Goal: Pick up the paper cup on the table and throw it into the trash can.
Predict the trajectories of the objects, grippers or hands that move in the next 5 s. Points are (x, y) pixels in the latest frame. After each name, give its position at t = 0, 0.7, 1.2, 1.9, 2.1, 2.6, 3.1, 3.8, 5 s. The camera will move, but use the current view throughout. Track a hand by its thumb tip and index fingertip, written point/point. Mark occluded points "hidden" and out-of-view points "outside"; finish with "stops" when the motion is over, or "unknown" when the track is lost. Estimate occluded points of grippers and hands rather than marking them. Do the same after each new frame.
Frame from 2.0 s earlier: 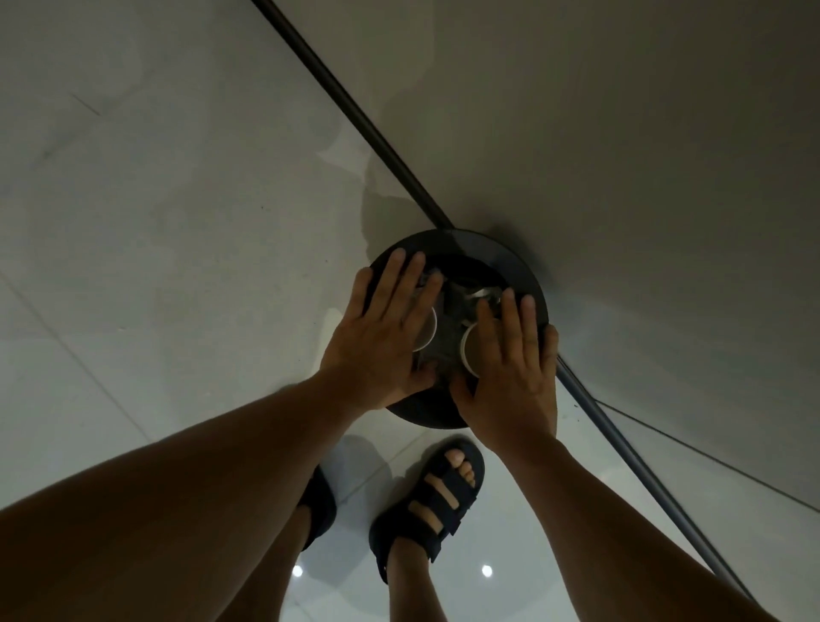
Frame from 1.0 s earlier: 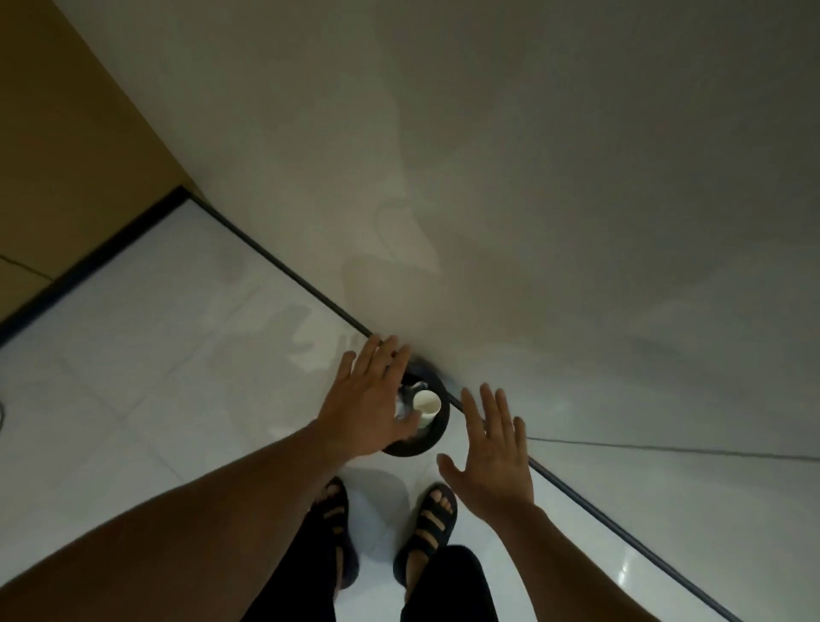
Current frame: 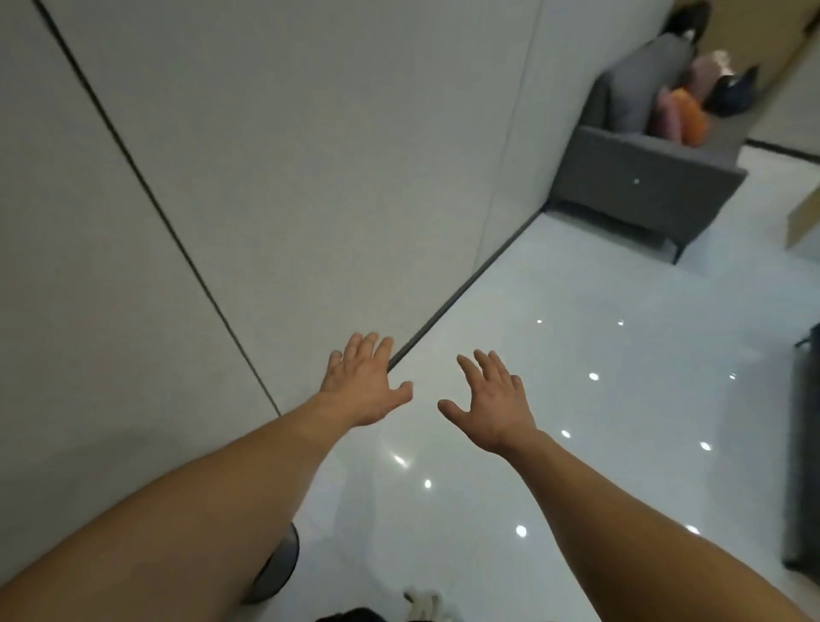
left hand: (410, 380)/(386, 331) outside outside outside outside outside outside outside outside
right hand: (442, 396)/(462, 350) outside outside outside outside outside outside outside outside

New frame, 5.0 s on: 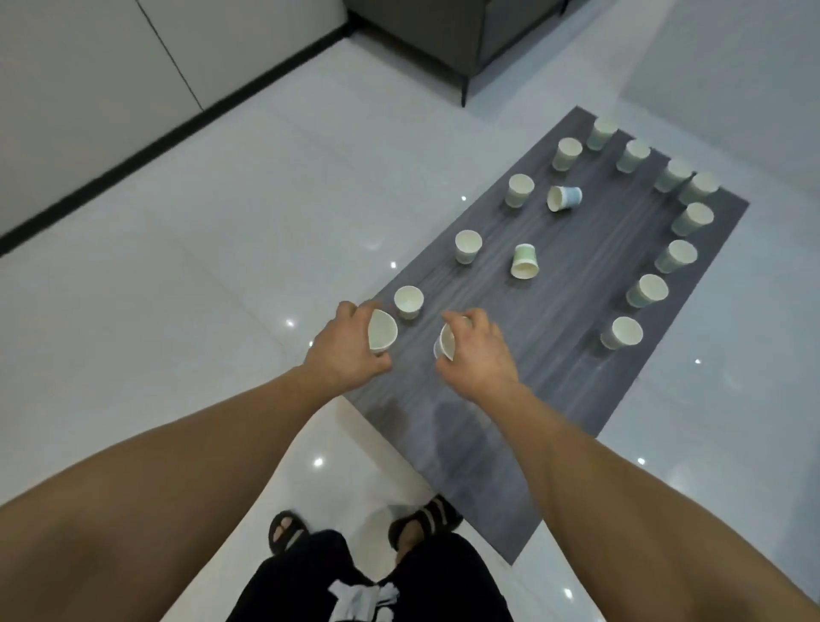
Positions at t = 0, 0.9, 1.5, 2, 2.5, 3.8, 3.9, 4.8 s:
white paper cup: (381, 332) outside outside outside outside outside outside outside
white paper cup: (446, 341) outside outside outside outside outside outside outside
left hand: (390, 356)/(377, 302) outside outside outside outside outside outside outside
right hand: (441, 356)/(444, 314) outside outside outside outside outside outside outside

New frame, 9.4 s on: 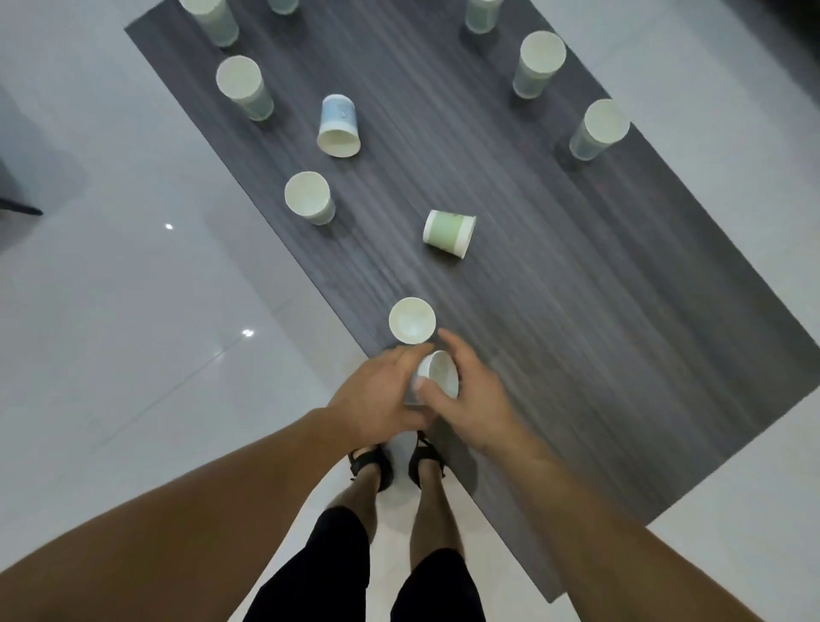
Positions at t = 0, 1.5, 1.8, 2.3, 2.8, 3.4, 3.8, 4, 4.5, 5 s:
white paper cup: (436, 376) outside outside outside outside hidden outside outside outside outside
white paper cup: (411, 321) outside outside outside hidden hidden outside outside outside outside
left hand: (436, 411)/(440, 354) outside outside unknown
right hand: (418, 376)/(435, 329) outside outside outside unknown

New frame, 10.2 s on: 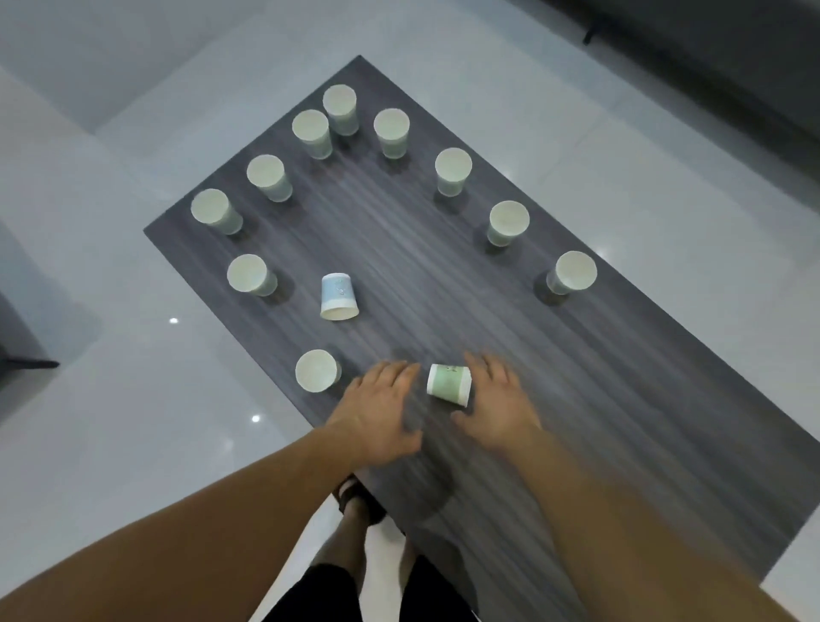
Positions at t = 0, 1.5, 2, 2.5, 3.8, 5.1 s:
paper cup with green band: (450, 385) (208, 431) outside outside hidden hidden
white paper cup: (318, 371) (282, 391) outside outside hidden hidden
left hand: (424, 427)/(417, 354) (191, 455)/(163, 415) outside outside unknown
right hand: (453, 411)/(471, 348) (273, 405)/(265, 365) outside outside unknown

